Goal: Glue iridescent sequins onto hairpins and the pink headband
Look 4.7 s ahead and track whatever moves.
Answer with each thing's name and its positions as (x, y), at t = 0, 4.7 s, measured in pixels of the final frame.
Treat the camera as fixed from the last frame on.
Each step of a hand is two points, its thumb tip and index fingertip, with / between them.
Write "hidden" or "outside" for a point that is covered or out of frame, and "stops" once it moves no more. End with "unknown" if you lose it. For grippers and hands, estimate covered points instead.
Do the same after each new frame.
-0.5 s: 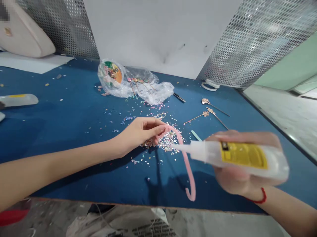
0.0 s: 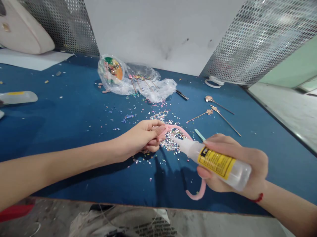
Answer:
pink fuzzy headband: (186, 135) (179, 137)
small glue bottle with yellow label: (212, 160) (184, 160)
left hand: (168, 128)/(165, 134) (166, 148)/(157, 142)
right hand: (190, 166)/(198, 146) (194, 158)/(201, 172)

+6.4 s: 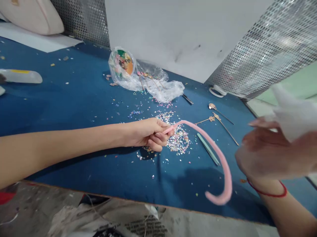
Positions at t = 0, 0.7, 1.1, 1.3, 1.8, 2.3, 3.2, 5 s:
pink fuzzy headband: (208, 139) (207, 155) (208, 175) (205, 178) (213, 176) (213, 175) (220, 175) (210, 183)
small glue bottle with yellow label: (200, 133) (201, 114) stops
left hand: (176, 137)/(168, 135) (186, 131)/(169, 136) (194, 155)/(178, 151) (194, 156)/(177, 153) (193, 155)/(179, 152) (193, 153)/(178, 150) (199, 156)/(179, 153) (197, 169)/(175, 161)

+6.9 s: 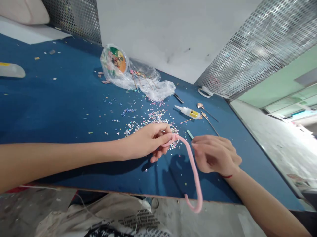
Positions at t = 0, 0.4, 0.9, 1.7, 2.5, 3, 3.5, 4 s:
pink fuzzy headband: (192, 162) (194, 155) (201, 150) (139, 128) (146, 111) (153, 105) (147, 117) (155, 119)
left hand: (177, 137)/(168, 142) (177, 135)/(169, 140) (175, 135)/(168, 143) (174, 131)/(172, 138) (184, 132)/(174, 144) (179, 135)/(174, 144) (179, 134)/(174, 144) (181, 135)/(171, 146)
right hand: (192, 146)/(188, 146) (184, 134)/(176, 138) (178, 136)/(181, 146) (185, 130)/(182, 137) (178, 134)/(179, 141) (176, 136)/(181, 144) (180, 133)/(181, 141) (184, 129)/(181, 140)

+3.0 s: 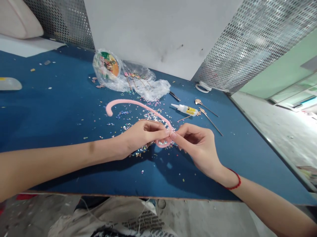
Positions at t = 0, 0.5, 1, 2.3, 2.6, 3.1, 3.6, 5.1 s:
pink fuzzy headband: (145, 107) (140, 119) (148, 120) (136, 134) (134, 141) (180, 169) (184, 172) (189, 178)
left hand: (173, 135)/(168, 144) (172, 133)/(169, 144) (174, 135)/(166, 146) (173, 138)/(169, 145) (174, 137)/(175, 142) (172, 141)/(173, 144) (172, 139)/(174, 141) (172, 147)/(172, 148)
right hand: (170, 135)/(176, 143) (174, 133)/(176, 141) (177, 129)/(176, 139) (173, 139)/(171, 140) (176, 138)/(175, 138) (176, 143)/(174, 138) (179, 144)/(179, 143) (182, 147)/(177, 139)

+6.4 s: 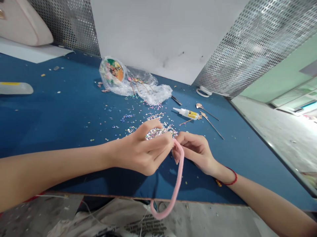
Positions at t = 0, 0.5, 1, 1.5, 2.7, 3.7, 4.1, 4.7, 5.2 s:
pink fuzzy headband: (180, 174) (182, 177) (176, 176) (172, 174) (174, 173) (174, 172) (174, 172) (175, 173) (176, 176)
left hand: (170, 148)/(165, 148) (171, 156)/(167, 156) (172, 146)/(170, 146) (171, 148)/(171, 151) (171, 143)/(173, 143) (173, 141)/(174, 142) (172, 141)/(173, 142) (172, 143)/(172, 143) (174, 150)/(174, 152)
right hand: (178, 148)/(177, 153) (176, 152)/(177, 158) (175, 150)/(177, 157) (174, 150)/(175, 158) (175, 146)/(177, 155) (176, 143)/(179, 154) (175, 143)/(178, 153) (174, 143)/(173, 152) (175, 157)/(168, 160)

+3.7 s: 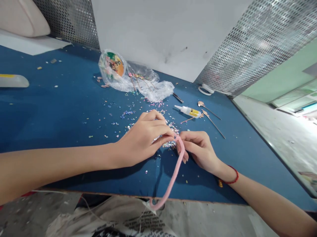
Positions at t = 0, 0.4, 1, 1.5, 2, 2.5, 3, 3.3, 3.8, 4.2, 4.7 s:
pink fuzzy headband: (175, 171) (175, 171) (176, 172) (177, 175) (178, 174) (180, 177) (177, 176) stops
left hand: (175, 139)/(175, 140) (174, 139)/(175, 140) (173, 141)/(174, 141) (175, 148)/(176, 151) (172, 144)/(174, 148) (171, 152)/(169, 156) (168, 153)/(167, 159) (169, 152)/(167, 159) (171, 155)/(164, 158) (171, 156)/(163, 157) (172, 155)/(163, 154)
right hand: (178, 141)/(181, 153) (177, 141)/(179, 152) (175, 141)/(174, 150) (176, 155)/(169, 159) (178, 150)/(171, 158) (177, 153)/(178, 166) (177, 156)/(172, 165) (176, 156)/(172, 166) (175, 155)/(171, 165) stops

